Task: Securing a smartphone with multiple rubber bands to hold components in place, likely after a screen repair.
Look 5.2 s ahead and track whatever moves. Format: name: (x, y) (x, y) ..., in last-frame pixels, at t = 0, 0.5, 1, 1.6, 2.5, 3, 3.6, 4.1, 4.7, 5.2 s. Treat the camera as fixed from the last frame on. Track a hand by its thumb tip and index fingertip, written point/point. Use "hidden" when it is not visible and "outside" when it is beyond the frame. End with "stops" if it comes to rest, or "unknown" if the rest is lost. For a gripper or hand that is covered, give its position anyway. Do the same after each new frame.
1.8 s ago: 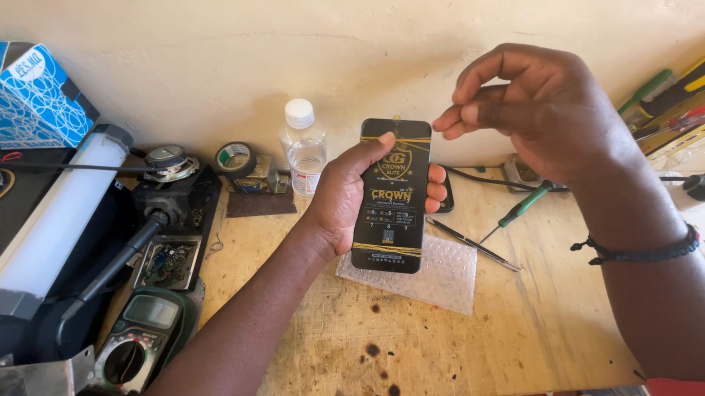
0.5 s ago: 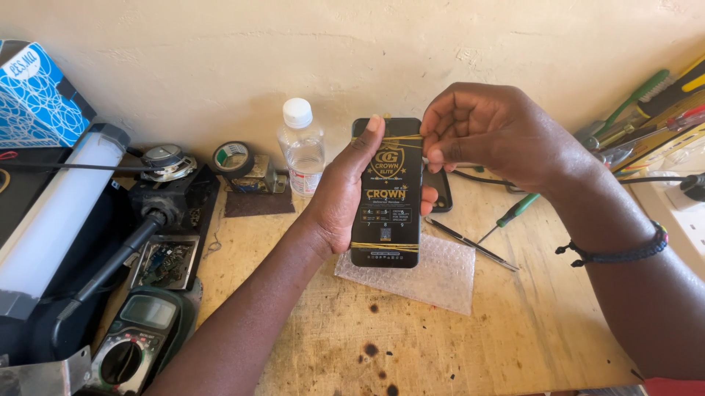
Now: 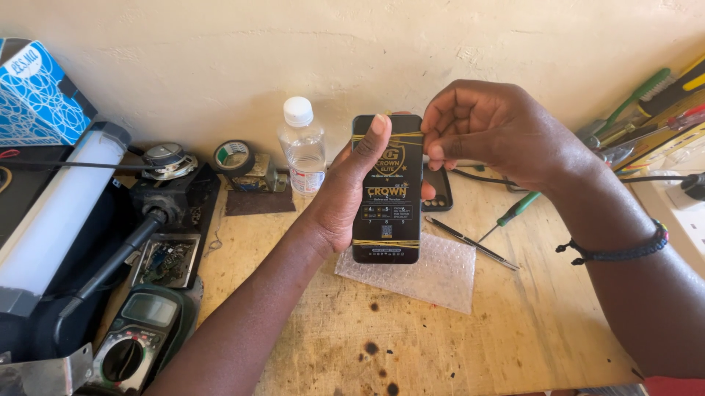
smartphone with black and gold screen film: (387, 189) (382, 184) (363, 164) (356, 157) (445, 168) (418, 189) (433, 167) (425, 154) (407, 158) (387, 147)
yellow rubber band: hidden hidden hidden hidden hidden (471, 108) (454, 171) (422, 167) (385, 197) (387, 147)
yellow rubber band: (403, 136) (393, 131) (355, 115) (340, 112) (384, 192) (385, 239) hidden hidden (396, 216) (393, 209)
left hand: (381, 121)/(422, 136) (362, 109)/(416, 151) (380, 118)/(394, 111) (364, 112)/(382, 109) (371, 134)/(426, 151) (425, 203)/(444, 195) (436, 191)/(428, 207) (425, 187)/(430, 191) (420, 168)/(428, 177) (408, 152)/(430, 132)
right hand: (428, 154)/(426, 135) (432, 163)/(420, 162) (419, 171)/(423, 187) (414, 181)/(424, 172) (469, 159)/(467, 159) (471, 122)/(440, 104) (428, 200)/(456, 120) (416, 185)/(430, 138) (417, 288)/(404, 293) (516, 126)/(505, 150)

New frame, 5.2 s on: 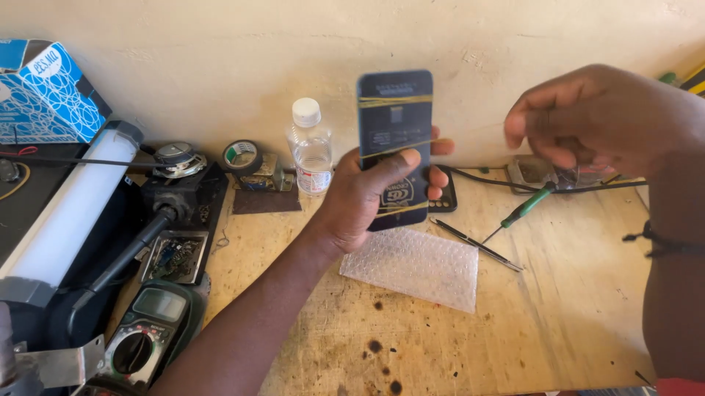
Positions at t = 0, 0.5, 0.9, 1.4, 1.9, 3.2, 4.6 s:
smartphone with black and gold screen film: (395, 150) (410, 162) (419, 213) (440, 167) (388, 154) (433, 210) (402, 163)
yellow rubber band: (394, 150) (393, 167) (485, 183) (448, 179) (417, 177) (414, 209) (424, 174)
yellow rubber band: (401, 210) (393, 226) (379, 259) hidden hidden (388, 261) (385, 222)
left hand: (417, 155)/(438, 135) (426, 175)/(451, 170) (435, 227)/(431, 243) (413, 205)/(431, 231) (402, 160)/(407, 180) (447, 231)/(442, 234) (409, 191)/(415, 191)
right hand: (523, 130)/(511, 154) (459, 152)/(453, 174) (446, 143)/(492, 159) (401, 196)/(419, 211) (476, 187)/(450, 180) (449, 170)/(438, 180) (501, 158)/(461, 160)

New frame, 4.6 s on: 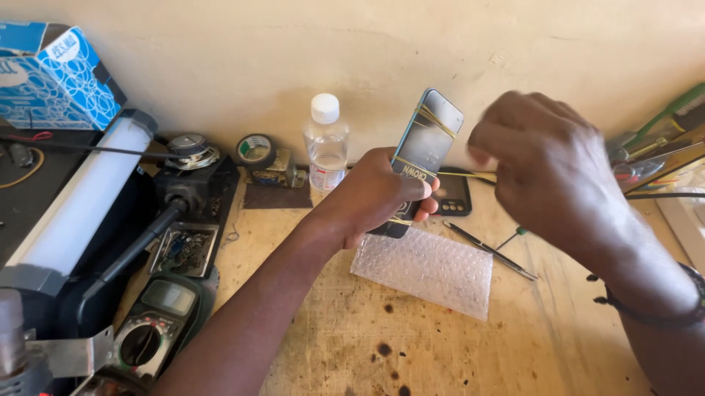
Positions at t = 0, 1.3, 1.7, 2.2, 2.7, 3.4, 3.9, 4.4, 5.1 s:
smartphone with black and gold screen film: (419, 161) (424, 152) (416, 154) (401, 142) (407, 145) (464, 171) (464, 156) (426, 138) (410, 140)
yellow rubber band: (441, 173) (439, 159) (421, 158) (409, 145) (455, 173) (430, 190) (421, 187) (410, 183) (410, 158)
yellow rubber band: (399, 220) (415, 212) (418, 212) (420, 202) (419, 208) hidden hidden hidden (409, 204)
left hand: (425, 190)/(431, 189) (431, 200)/(454, 167) (448, 166)/(450, 154) (433, 146)/(446, 139) (431, 152)/(458, 144) (454, 196)/(476, 161) (436, 206)/(417, 197) (422, 186)/(408, 164) (439, 169)/(427, 139)
right hand: (523, 158)/(481, 159) (474, 179)/(510, 190) (465, 167)/(470, 168) (581, 94)/(531, 95) (572, 207)/(520, 201) (497, 135)/(483, 144) (478, 218)/(426, 195) (441, 222)/(429, 226) (431, 177)/(416, 158)

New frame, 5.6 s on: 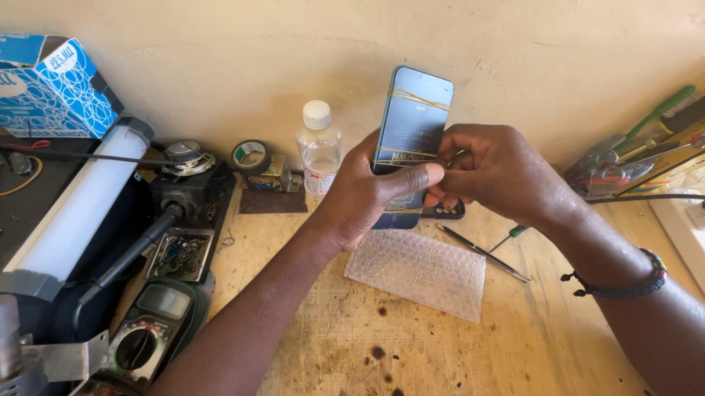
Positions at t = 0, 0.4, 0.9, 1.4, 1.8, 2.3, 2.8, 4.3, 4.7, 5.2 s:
smartphone with black and gold screen film: (410, 147) (416, 152) (401, 146) (406, 148) (419, 154) (453, 189) (459, 192) (449, 164) (424, 187) (426, 170)
yellow rubber band: (410, 157) (426, 161) (438, 157) (455, 179) (429, 169) (420, 203) (429, 207) (419, 179) (420, 188) (420, 174)
yellow rubber band: (403, 211) (411, 212) (407, 207) (415, 212) (413, 218) hidden hidden hidden hidden (403, 228)
left hand: (443, 174)/(433, 142) (442, 154)/(446, 148) (415, 151)/(439, 146) (418, 149)/(443, 143) (426, 172)/(453, 159) (432, 211)/(453, 172) (431, 218)/(457, 171) (432, 201)/(415, 183) (424, 198)/(423, 187) (435, 189)/(438, 169)
right hand: (437, 182)/(426, 169) (476, 154)/(477, 141) (481, 143)/(504, 140) (567, 203)/(528, 204) (476, 140)/(471, 152) (483, 123)/(489, 140) (495, 179)/(487, 182) (440, 210)/(423, 200) (448, 183)/(428, 173) (487, 150)/(469, 149)

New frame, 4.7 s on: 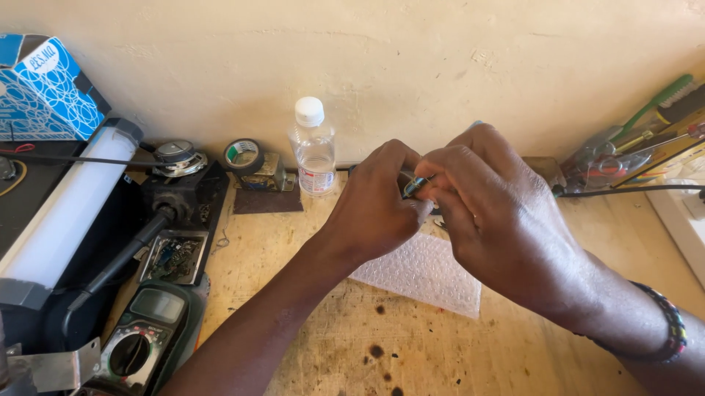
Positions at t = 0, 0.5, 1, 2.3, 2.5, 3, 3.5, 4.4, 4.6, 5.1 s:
smartphone with black and gold screen film: (420, 184) (422, 166) (419, 173) (390, 173) stops
yellow rubber band: (415, 185) (416, 170) (421, 174) (391, 177) stops
yellow rubber band: hidden (400, 226) (399, 229) (370, 123) (372, 119) (386, 120) (391, 128) (382, 127) stops
left hand: (420, 194)/(419, 183) (431, 186)/(434, 165) (391, 122)/(463, 148) (384, 128)/(420, 142) (373, 120)/(419, 143) (378, 120)/(421, 151) (345, 113)/(428, 152) (340, 115)/(399, 128) (341, 113)/(401, 125) (343, 114)/(405, 120)
right hand: (444, 179)/(424, 169) (484, 145)/(465, 144) (482, 132)/(481, 127) (438, 238)/(390, 204) (426, 238)/(392, 211) (430, 215)/(416, 207) (434, 168)/(427, 160) (388, 232)/(414, 135) (392, 228)/(412, 134) (395, 225)/(410, 135)

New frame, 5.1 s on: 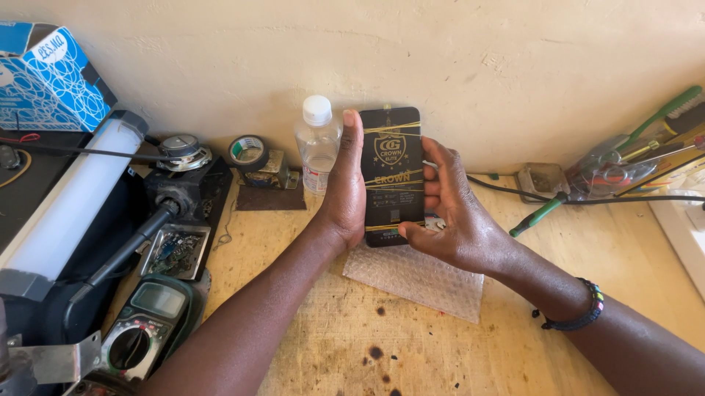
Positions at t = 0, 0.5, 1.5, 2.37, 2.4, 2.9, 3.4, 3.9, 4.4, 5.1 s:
smartphone with black and gold screen film: (392, 176) (421, 201) (416, 195) (412, 192) (412, 191) (412, 192) (407, 187) (407, 186) (404, 183) (420, 197)
yellow rubber band: (393, 184) (407, 206) (403, 202) (406, 198) (406, 197) (411, 201) (405, 194) (407, 195) (404, 192) (419, 204)
yellow rubber band: (391, 129) (427, 152) (419, 147) (415, 143) (416, 142) (415, 144) (409, 139) (408, 138) (406, 135) (427, 150)
left hand: (350, 115)/(412, 123) (377, 139)/(414, 130) (387, 126)/(439, 132) (381, 129)/(429, 128) (382, 130)/(428, 127) (380, 130)/(425, 127) (375, 126)/(421, 120) (366, 122)/(413, 118) (371, 124)/(415, 115) (397, 131)/(462, 163)
right hand: (399, 228)/(416, 138) (414, 182)/(444, 161) (417, 194)/(430, 154) (426, 193)/(431, 151) (427, 193)/(430, 151) (397, 215)/(434, 145) (423, 198)/(428, 137) (405, 217)/(437, 134) (423, 210)/(433, 132) (453, 174)/(435, 160)

